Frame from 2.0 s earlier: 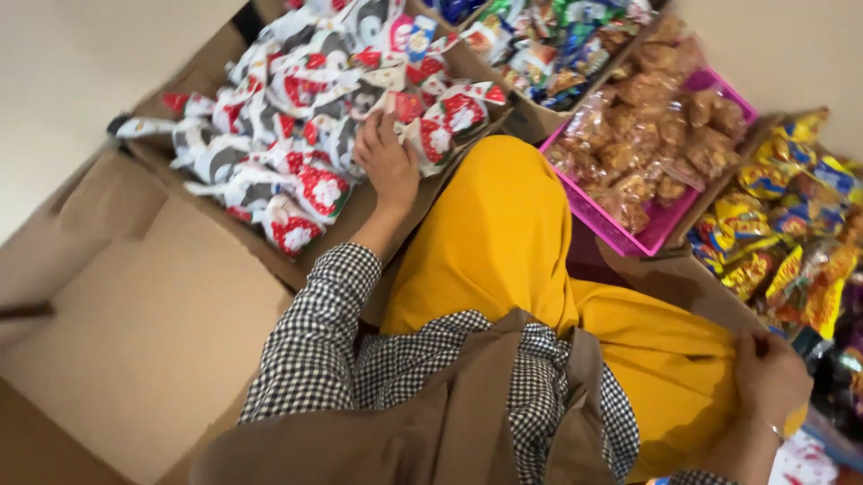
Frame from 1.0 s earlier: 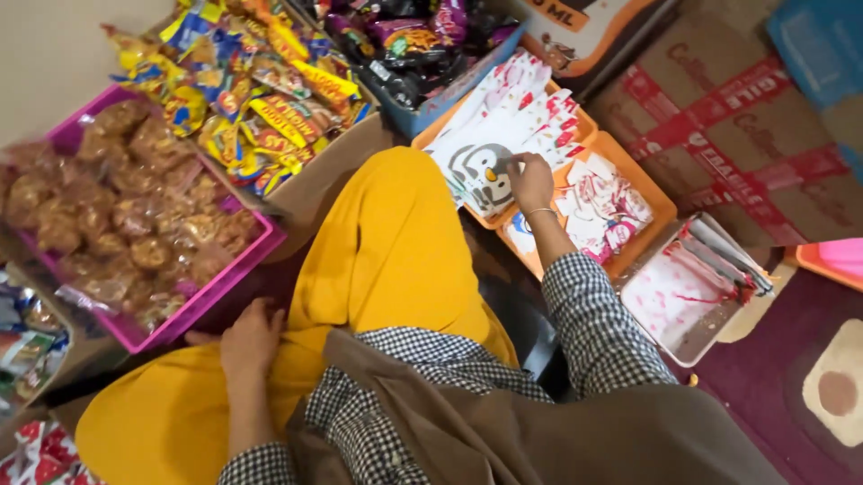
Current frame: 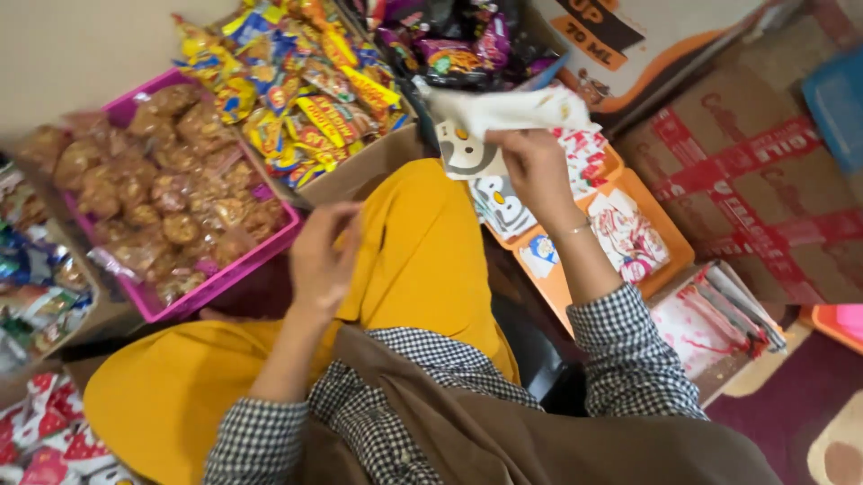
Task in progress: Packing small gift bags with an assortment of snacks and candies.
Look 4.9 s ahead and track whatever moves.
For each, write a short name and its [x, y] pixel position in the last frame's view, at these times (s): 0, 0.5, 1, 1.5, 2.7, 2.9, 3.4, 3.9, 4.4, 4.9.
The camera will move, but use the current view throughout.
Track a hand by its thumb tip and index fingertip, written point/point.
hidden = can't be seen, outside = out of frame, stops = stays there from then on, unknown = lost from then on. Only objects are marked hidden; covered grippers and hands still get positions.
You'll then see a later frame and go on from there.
white penguin gift bag: [488, 128] [343, 216] [233, 240] [223, 269] [188, 298] [161, 304] [151, 315] [121, 329] [92, 351] outside
clear-wrapped brown snack: hidden hidden hidden hidden hidden hidden [207, 253] [119, 308] [76, 339] [31, 370]
left hand: [362, 222]/[361, 208] [358, 235]/[304, 199] [234, 253]/[221, 233] [219, 264]/[176, 266] [194, 298]/[182, 290] [130, 309]/[132, 314] [120, 312]/[131, 318] [120, 306]/[129, 310] [103, 327]/[93, 327] outside
right hand: [504, 148]/[489, 140] [353, 231]/[353, 232] [304, 223]/[305, 212] [311, 241]/[287, 240] [221, 280]/[218, 283] [120, 271]/[121, 269] [204, 265]/[208, 247] [155, 307]/[115, 284] [131, 322]/[108, 324] [17, 371]/[12, 366]

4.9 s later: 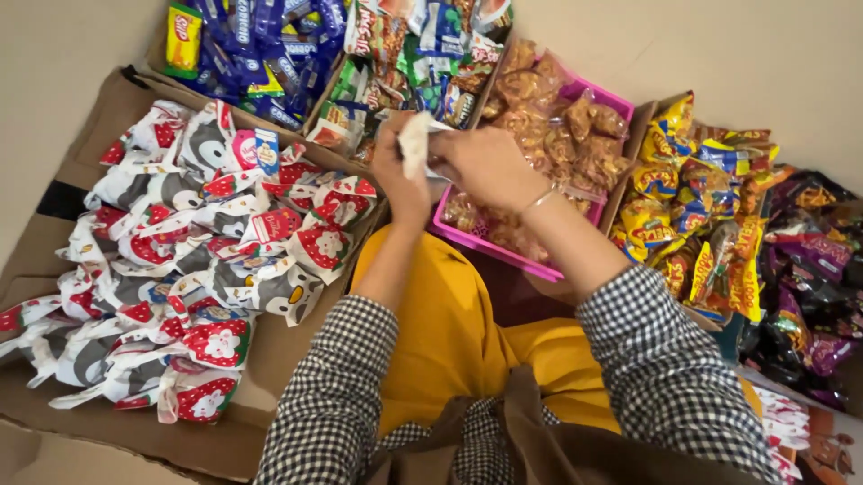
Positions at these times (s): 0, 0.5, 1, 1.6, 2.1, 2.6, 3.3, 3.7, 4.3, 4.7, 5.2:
white penguin gift bag: [423, 148] [404, 148] [388, 140] [392, 139] [392, 139] [377, 134] [405, 123] [386, 94] [383, 91] [374, 95] [383, 97]
clear-wrapped brown snack: [432, 169] [391, 148] [385, 142] [392, 142] hidden hidden hidden hidden hidden hidden hidden
red and white snack packet: [392, 84] [392, 84] [356, 12] [366, 53] [390, 124] [378, 117] [387, 106] [360, 62] [354, 59] [345, 72] [360, 78]
left hand: [423, 126]/[420, 121] [348, 123]/[337, 125] [344, 123]/[336, 122] [352, 120]/[358, 124] [362, 120]/[361, 116] [372, 126]/[362, 115] [377, 114]/[359, 105] [282, 66]/[298, 68] [309, 97]/[306, 95] [299, 99]/[309, 80] [206, 51]/[170, 53]
right hand: [441, 170]/[442, 163] [455, 62]/outside [395, 59]/[382, 49] [419, 81]/[422, 66] [417, 147]/[415, 137] [395, 129]/[391, 122] [430, 85]/[425, 93] [422, 49]/[420, 60] [418, 51]/[415, 60] [405, 65]/[404, 76] [413, 70]/[416, 68]

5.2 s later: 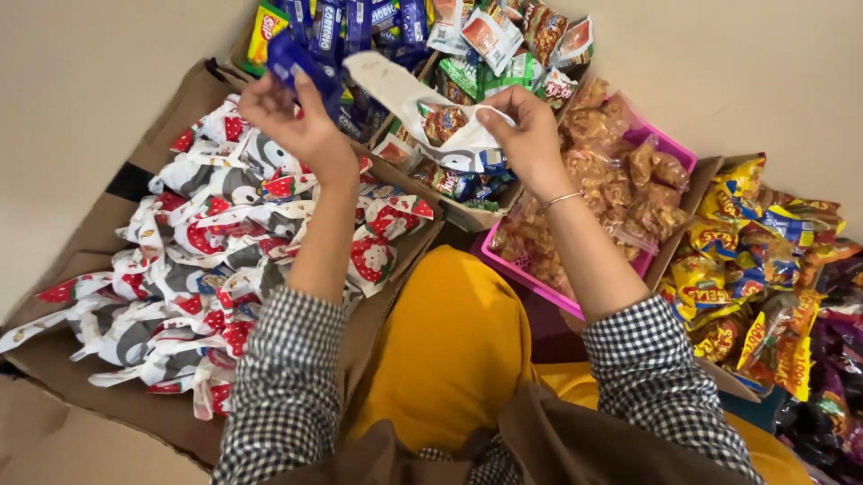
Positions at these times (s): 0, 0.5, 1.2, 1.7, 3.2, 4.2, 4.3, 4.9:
white penguin gift bag: [448, 135] [537, 253] [735, 428] outside outside outside outside outside
red and white snack packet: [442, 123] [553, 231] [733, 408] hidden hidden hidden hidden hidden
blue cookie packet: [299, 67] [562, 197] [811, 468] outside outside outside outside hidden
left hand: [300, 76]/[271, 74] [553, 212]/[537, 184] [727, 371]/[719, 345] outside outside outside outside outside
right hand: [481, 115]/[484, 113] [549, 209]/[555, 176] [818, 471]/[831, 467] outside outside outside outside outside

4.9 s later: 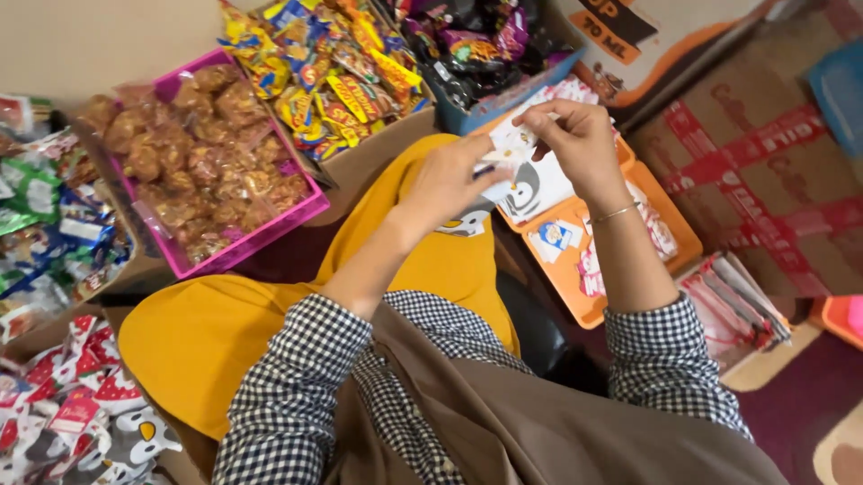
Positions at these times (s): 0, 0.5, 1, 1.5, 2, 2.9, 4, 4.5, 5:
white penguin gift bag: [469, 195] [480, 212] [476, 214] [469, 215] [467, 217] [452, 211] [438, 183] [427, 183] [402, 166]
blue and white gift tag: [554, 237] [554, 237] hidden hidden hidden hidden hidden hidden [459, 171]
left hand: [508, 179]/[489, 159] [515, 175]/[497, 176] [507, 176]/[494, 176] [499, 178]/[487, 177] [495, 179]/[486, 182] [481, 174]/[472, 170] [463, 135]/[443, 135] [445, 139]/[433, 149] [401, 101]/[393, 124]
right hand: [528, 115]/[526, 118] [595, 224]/[592, 221] [552, 229]/[550, 227] [561, 238]/[559, 229] [563, 220]/[572, 220] [565, 123]/[559, 97] [489, 127]/[487, 121] [466, 91]/[470, 68] [452, 162]/[454, 136]

